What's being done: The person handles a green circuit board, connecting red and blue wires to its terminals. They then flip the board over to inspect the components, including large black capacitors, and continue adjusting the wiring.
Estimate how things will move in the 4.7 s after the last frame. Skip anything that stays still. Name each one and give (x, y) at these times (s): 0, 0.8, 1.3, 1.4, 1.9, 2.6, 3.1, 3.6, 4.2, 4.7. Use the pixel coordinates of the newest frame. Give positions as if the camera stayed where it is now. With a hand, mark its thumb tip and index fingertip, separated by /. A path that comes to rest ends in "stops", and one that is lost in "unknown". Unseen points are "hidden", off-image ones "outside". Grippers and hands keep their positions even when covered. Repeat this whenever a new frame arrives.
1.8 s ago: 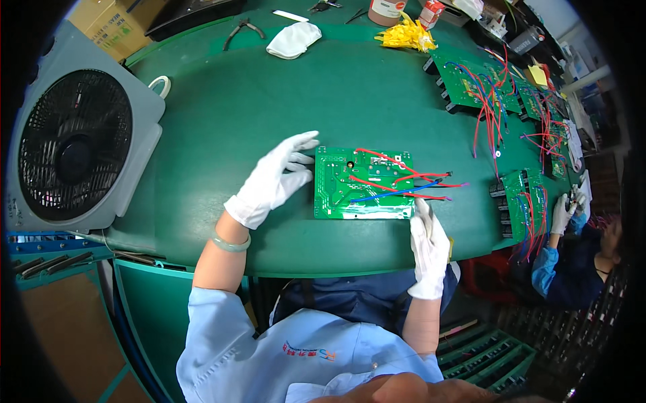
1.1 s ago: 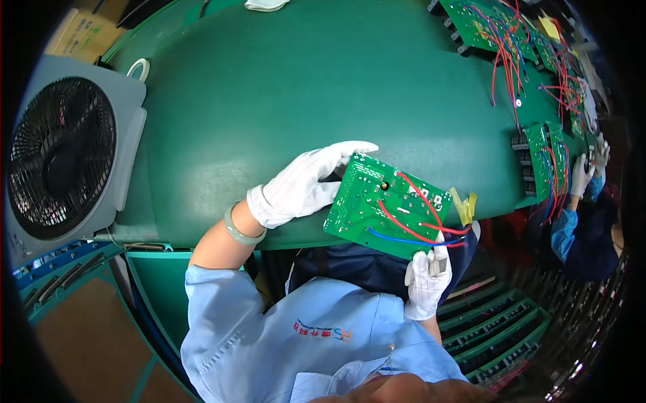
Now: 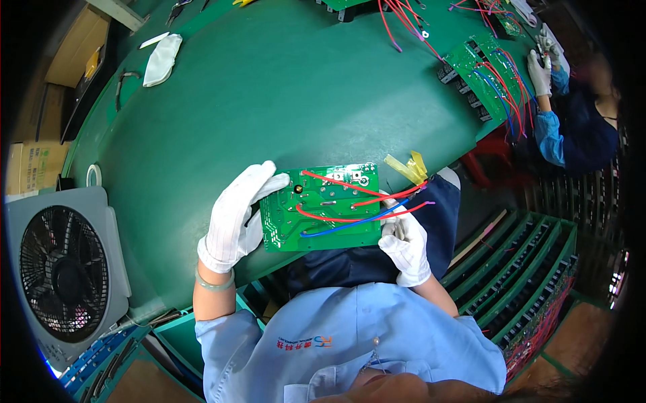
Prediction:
small blade with taped handle: (396, 230) (398, 233) (400, 234) (403, 237) (422, 233) (448, 195) (383, 173) (380, 175) (377, 176) (383, 171)
left hand: (264, 203)/(272, 166) (265, 203)/(277, 174) (263, 203)/(284, 179) (268, 209)/(289, 185) (270, 214)/(295, 195) (271, 218)/(291, 207) (273, 218)/(298, 206) (276, 223)/(298, 203) (275, 220)/(297, 207) (273, 218)/(298, 204)
right hand: (372, 243)/(384, 198) (365, 248)/(398, 178) (367, 247)/(382, 211) (368, 245)/(382, 211) (378, 247)/(375, 212) (440, 196)/(437, 159) (395, 179)/(389, 156) (398, 179)/(384, 159) (391, 181)/(375, 153) (389, 179)/(376, 145)

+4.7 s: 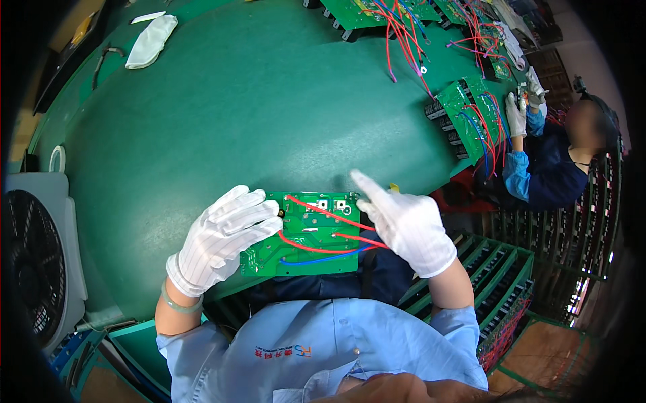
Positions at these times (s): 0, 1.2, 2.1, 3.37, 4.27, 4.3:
green circuit board with capacitors and wires: (300, 234) (302, 231) (291, 194) (291, 192) (289, 203) (286, 202)
small blade with taped handle: (363, 200) (376, 271) (385, 211) (382, 210) (323, 171) (310, 171)
left hand: (247, 237)/(276, 226) (240, 221)/(248, 182) (241, 208)/(239, 185) (246, 213)/(237, 163) (260, 220)/(245, 162) (259, 220)/(245, 162)
right hand: (368, 208)/(361, 174) (356, 262)/(370, 255) (363, 198)/(365, 172) (350, 198)/(355, 163) (347, 179)/(331, 146) (339, 170)/(315, 141)

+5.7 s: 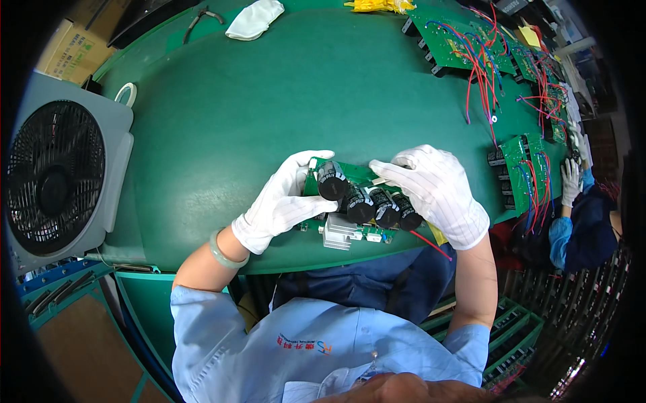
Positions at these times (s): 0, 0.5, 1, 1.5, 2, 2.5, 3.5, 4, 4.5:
green circuit board with capacitors and wires: (357, 201) (358, 200) (352, 201) (348, 200) (350, 200) (351, 201) (344, 198) (356, 193) (356, 193)
small blade with taped handle: (380, 181) (423, 183) (390, 232) (389, 230) (375, 226) (370, 224) (363, 278) (368, 246) (382, 255)
yellow tape strip: (377, 221) (376, 220) (371, 219) (361, 218) (358, 217) hidden hidden hidden hidden
left hand: (334, 209)/(331, 155) (329, 202)/(328, 154) (323, 200)/(319, 153) (316, 198)/(311, 152) (318, 201)/(313, 152) (318, 201)/(314, 153) (314, 201)/(299, 149) (331, 187)/(313, 139) (328, 194)/(317, 144)
right hand: (403, 185)/(379, 163) (430, 196)/(432, 170) (402, 242)/(402, 222) (416, 249)/(412, 227) (406, 246)/(401, 225) (393, 250)/(389, 226) (384, 274)/(377, 252) (367, 248)/(362, 243) (388, 244)/(376, 237)

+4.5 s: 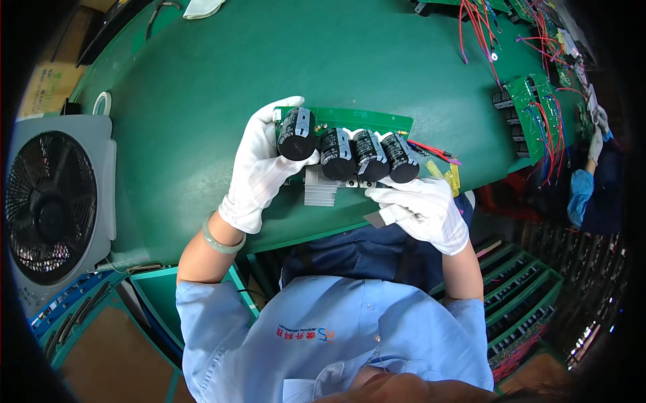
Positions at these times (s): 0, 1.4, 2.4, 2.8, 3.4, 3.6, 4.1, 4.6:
green circuit board with capacitors and wires: (345, 150) (343, 152) (331, 158) (331, 157) (332, 155) (336, 158) (290, 97) (277, 87)
small blade with taped handle: (386, 217) (380, 214) (401, 172) hidden hidden hidden (470, 201) (451, 195)
yellow tape strip: hidden hidden (343, 177) (347, 178) (352, 179) (335, 211) (468, 170) (450, 168)
left hand: (314, 156)/(294, 104) (315, 153)/(292, 99) (294, 154)/(283, 108) (293, 151)/(283, 107) (295, 151)/(283, 105) (300, 155)/(288, 110) (250, 137)/(259, 116) (241, 152)/(247, 115)
right hand: (391, 204)/(376, 197) (393, 211)/(386, 209) (400, 181)/(408, 163) (396, 178)/(404, 162) (381, 182)/(405, 188) (359, 238)/(398, 244) (479, 187)/(475, 201) (454, 183)/(466, 204)

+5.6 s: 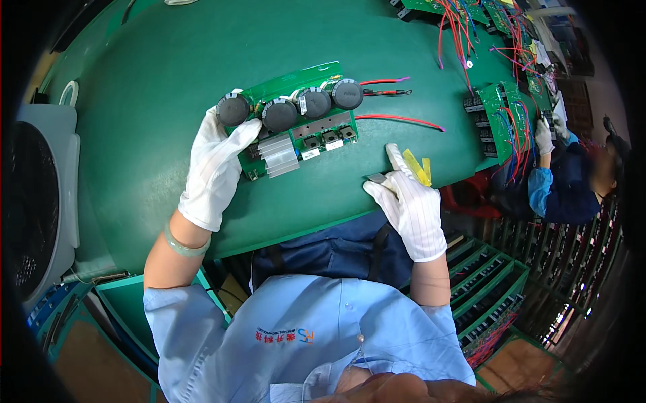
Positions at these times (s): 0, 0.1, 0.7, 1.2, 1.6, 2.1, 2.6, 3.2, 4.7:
green circuit board with capacitors and wires: (293, 119) (290, 120) (298, 134) (293, 129) (294, 131) (295, 131) (294, 131) (292, 140) (296, 148)
small blade with taped handle: (380, 179) (379, 181) (430, 196) (363, 192) (324, 182) (312, 180) (331, 186) (343, 202) (363, 207)
left hand: (254, 122)/(243, 98) (252, 124)/(241, 100) (264, 128)/(254, 105) (263, 118)/(251, 101) (267, 123)/(251, 104) (267, 124)/(249, 102) (262, 123)/(250, 103) (259, 128)/(249, 101) (262, 145)/(253, 100)
right hand: (374, 193)/(384, 185) (374, 194)/(384, 186) (422, 207)/(427, 190) (341, 192)/(339, 163) (336, 194)/(335, 171) (333, 191)/(329, 167) (342, 196)/(343, 175) (350, 208)/(347, 189) (361, 205)/(366, 193)

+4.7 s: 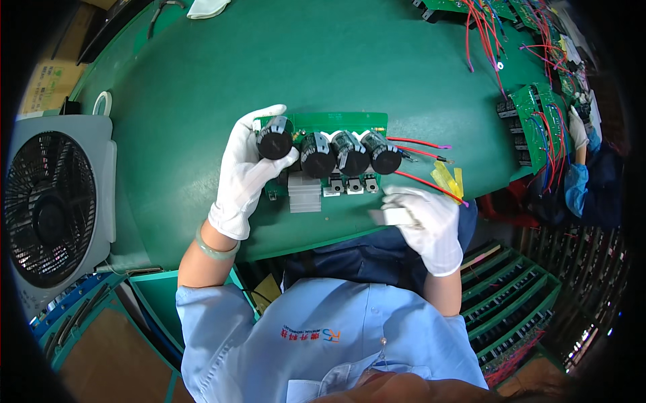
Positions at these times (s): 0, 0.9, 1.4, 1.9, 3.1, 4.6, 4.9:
green circuit board with capacitors and wires: (325, 157) (324, 157) (324, 156) (316, 150) (315, 145) (323, 150) (321, 149)
small blade with taped handle: (392, 217) (382, 183) (378, 179) (373, 168) (367, 164) (396, 203) (413, 168)
left hand: (290, 155)/(280, 110) (288, 149)/(276, 107) (286, 152)/(272, 106) (282, 146)/(268, 102) (276, 143)/(267, 103) (283, 150)/(272, 105) (286, 141)/(273, 102)
right hand: (390, 215)/(395, 203) (388, 184)/(391, 168) (391, 189)/(390, 171) (387, 187)/(384, 163) (376, 187)/(377, 164) (403, 212)/(401, 188) (367, 196)/(412, 117)

